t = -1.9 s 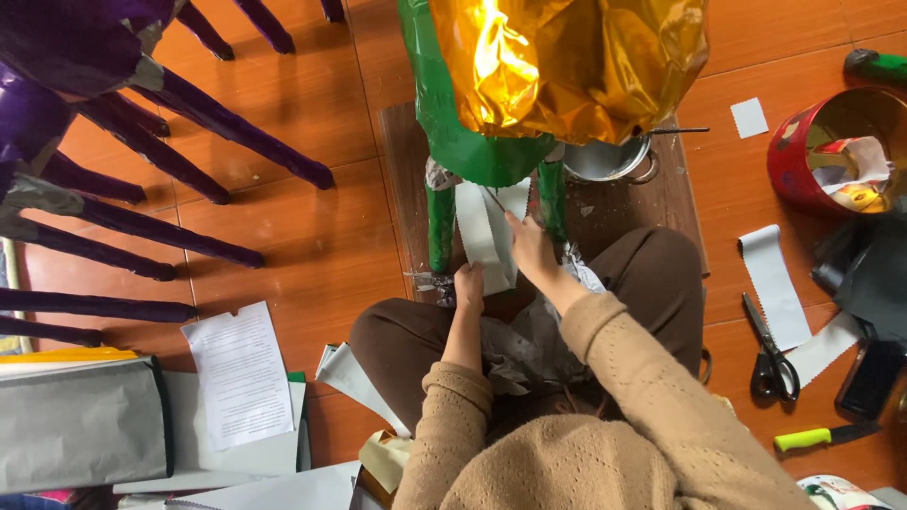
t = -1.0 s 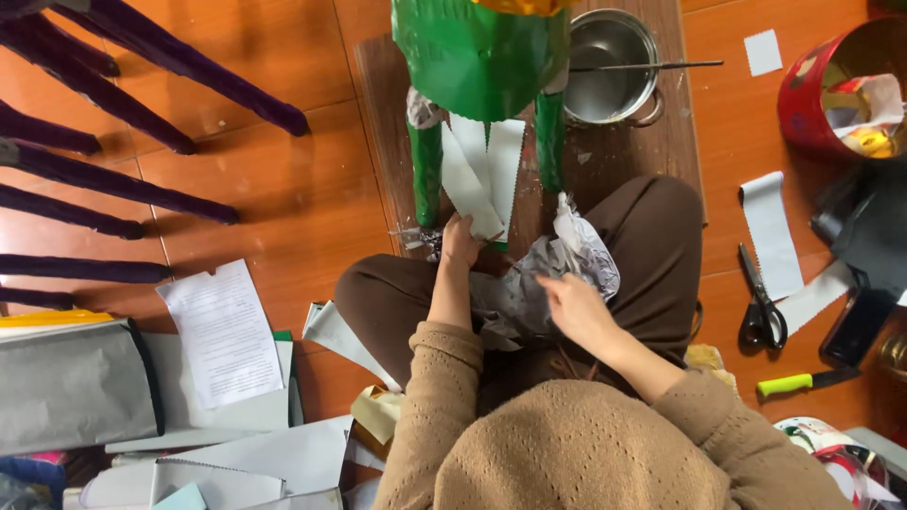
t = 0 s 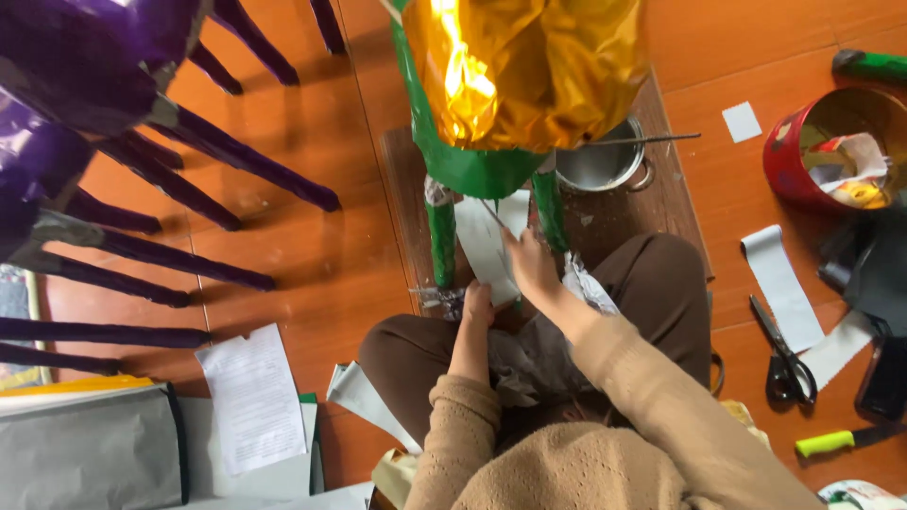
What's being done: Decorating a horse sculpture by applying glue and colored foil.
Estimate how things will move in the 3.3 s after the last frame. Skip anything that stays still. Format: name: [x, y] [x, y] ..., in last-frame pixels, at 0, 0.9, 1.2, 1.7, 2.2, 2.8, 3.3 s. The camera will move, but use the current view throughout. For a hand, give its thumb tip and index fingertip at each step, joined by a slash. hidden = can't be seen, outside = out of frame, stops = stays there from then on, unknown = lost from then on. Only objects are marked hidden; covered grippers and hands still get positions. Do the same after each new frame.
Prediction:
thin glue applicator stick: [495, 217] [640, 184] stops
green foil strip with white backing: [483, 252] [519, 296] [549, 303] [501, 144] [480, 5] outside outside
left hand: [488, 280]/[485, 274] [513, 301]/[512, 272] [510, 328]/[530, 294] [425, 118]/[439, 85] outside outside outside
right hand: [508, 237]/[507, 239] [596, 246]/[566, 276] [584, 218]/[541, 237] [656, 64]/[548, 84] outside outside outside

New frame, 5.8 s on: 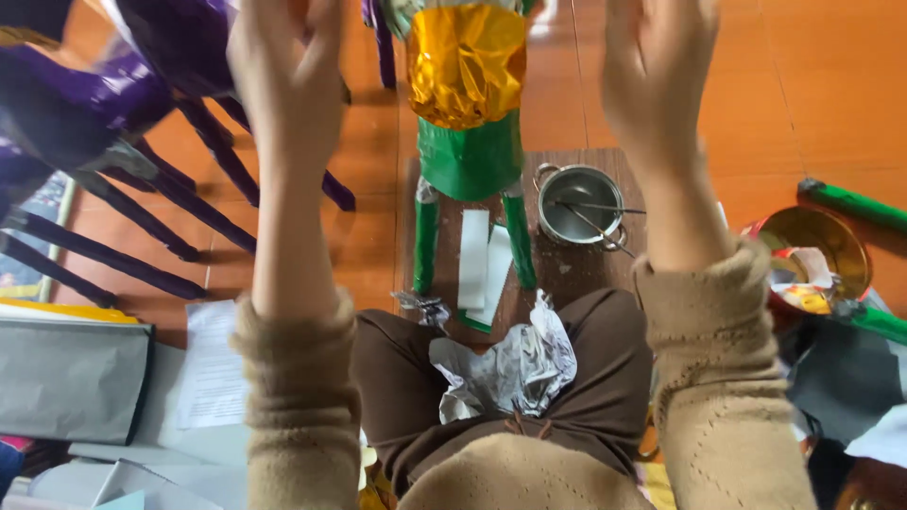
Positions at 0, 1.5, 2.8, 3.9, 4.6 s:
thin glue applicator stick: [598, 229] [524, 282] [494, 282] [483, 242] [586, 216]
left hand: [311, 5]/[303, 23] [474, 288]/[470, 282] [483, 300]/[470, 288] [471, 288]/[470, 290] [469, 273]/[468, 253]
right hand: outside [573, 313]/[556, 305] [510, 323]/[504, 304] [478, 247]/[481, 278] [590, 244]/[595, 231]

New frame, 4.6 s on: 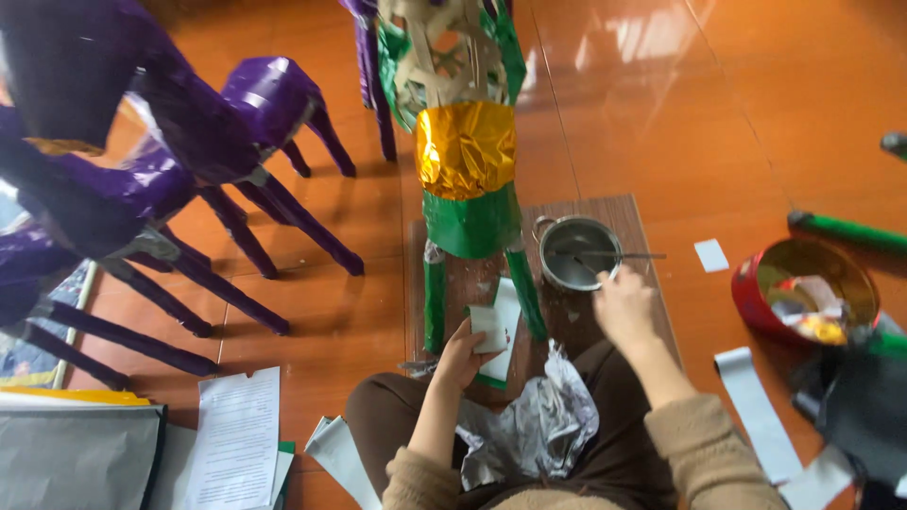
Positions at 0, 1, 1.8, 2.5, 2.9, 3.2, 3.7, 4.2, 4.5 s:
green foil strip with white backing: [488, 330] [450, 214] [451, 142] [428, 122] [378, 120] [380, 127] [377, 100] [396, 104] [386, 105]
left hand: [484, 332]/[481, 313] [413, 197]/[430, 195] [381, 129]/[403, 119] [448, 145]/[353, 83] [434, 134]/[367, 73] [437, 141]/[359, 75] [398, 123]/[424, 117] [396, 124]/[442, 112] [401, 134]/[394, 144]
right hand: [599, 295]/[602, 282] [534, 186]/[473, 180] [507, 129]/[514, 83] [519, 154]/[534, 40] [449, 126]/[532, 17] [429, 103]/[495, 19] [424, 88]/[457, 14] [420, 83]/[455, 57] [407, 90]/[478, 117]

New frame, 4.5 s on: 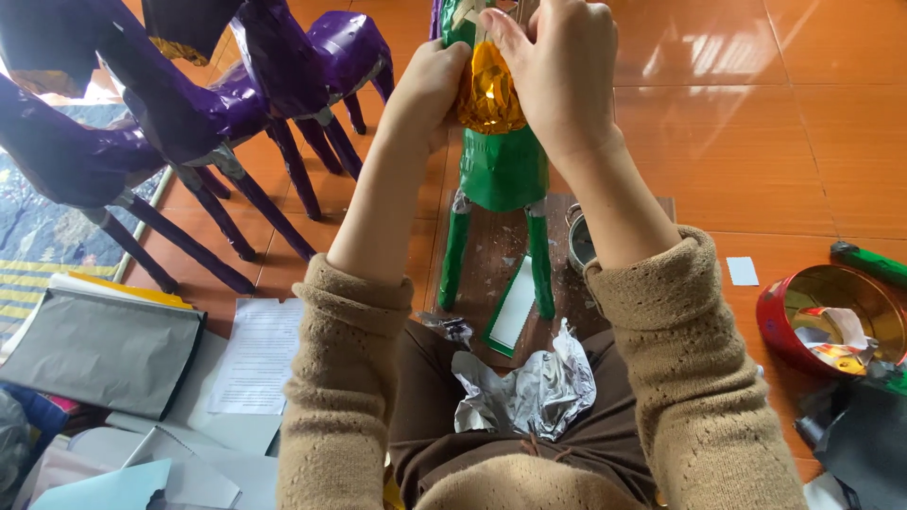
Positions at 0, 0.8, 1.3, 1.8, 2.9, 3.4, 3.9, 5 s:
green horse sculpture with gold foil muzzle: [503, 159] [503, 159] [503, 159] [503, 159] [503, 159] [503, 159] [503, 159] [474, 195]
left hand: [468, 59]/[460, 65] outside [499, 138]/[493, 117] [499, 132]/[504, 125] [497, 142]/[502, 121] unknown
right hand: [481, 13]/[537, 43] [462, 9]/[520, 10] [539, 119]/[533, 111] [518, 130]/[529, 105] [540, 138]/[533, 124] [436, 216]/[462, 219] [428, 185]/[438, 208] [539, 174]/[518, 138]

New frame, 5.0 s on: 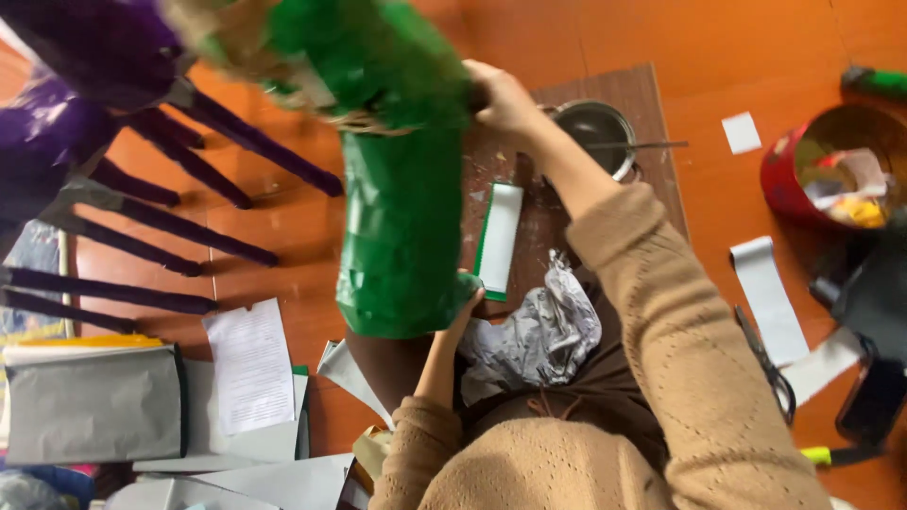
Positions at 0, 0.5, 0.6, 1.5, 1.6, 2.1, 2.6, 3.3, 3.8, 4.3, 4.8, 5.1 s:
thin glue applicator stick: [600, 178] [600, 178] [601, 177] [612, 172] [589, 189] [577, 201] [513, 240] [517, 212] [570, 257] [616, 175] stops
green foil strip with white backing: [499, 239] [499, 239] [499, 239] [525, 236] [524, 235] [517, 231] [511, 250] [509, 244] [513, 219] [519, 217] [514, 230] [489, 276]
left hand: [485, 288]/[471, 272] [480, 292]/[455, 270] [478, 304]/[466, 292] [527, 278]/[504, 269] [524, 276]/[503, 269] [500, 267]/[497, 259] [511, 278]/[506, 274] [519, 268]/[512, 253] [502, 218]/[506, 207] [505, 220]/[511, 215] [508, 251]/[491, 232] [479, 277]/[479, 268]
right hand: [481, 113]/[439, 72] [488, 128]/[481, 71] [524, 142]/[530, 104] [621, 190]/[625, 193] [611, 204]/[614, 202] [599, 235]/[593, 224] [544, 255]/[532, 247] [550, 237]/[541, 223] [611, 312]/[591, 286] [647, 207]/[636, 198] [539, 249]/[527, 244] [484, 300]/[483, 297]

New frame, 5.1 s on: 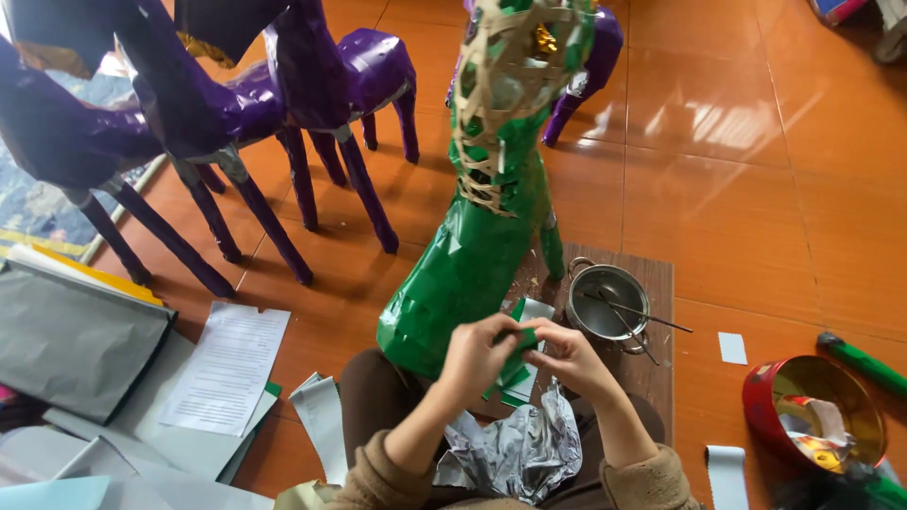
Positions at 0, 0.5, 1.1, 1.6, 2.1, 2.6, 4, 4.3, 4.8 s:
green foil strip with white backing: [519, 347] [483, 267] [501, 213] [505, 208] [506, 215] [507, 209] hidden hidden hidden
left hand: [518, 338]/[523, 331] [419, 221]/[426, 225] [464, 144]/[470, 153] [476, 134]/[482, 116] [456, 140]/[461, 129] [437, 146]/[443, 143] [282, 435]/[275, 422] [278, 442]/[260, 435] [304, 422]/[302, 402]
right hand: [518, 356]/[518, 354] [551, 270]/[544, 271] [530, 202]/[537, 208] [531, 204]/[558, 151] [568, 185]/[571, 143] [556, 177]/[548, 136] [512, 398]/[506, 388] [506, 401]/[500, 391] [493, 393]/[490, 390]

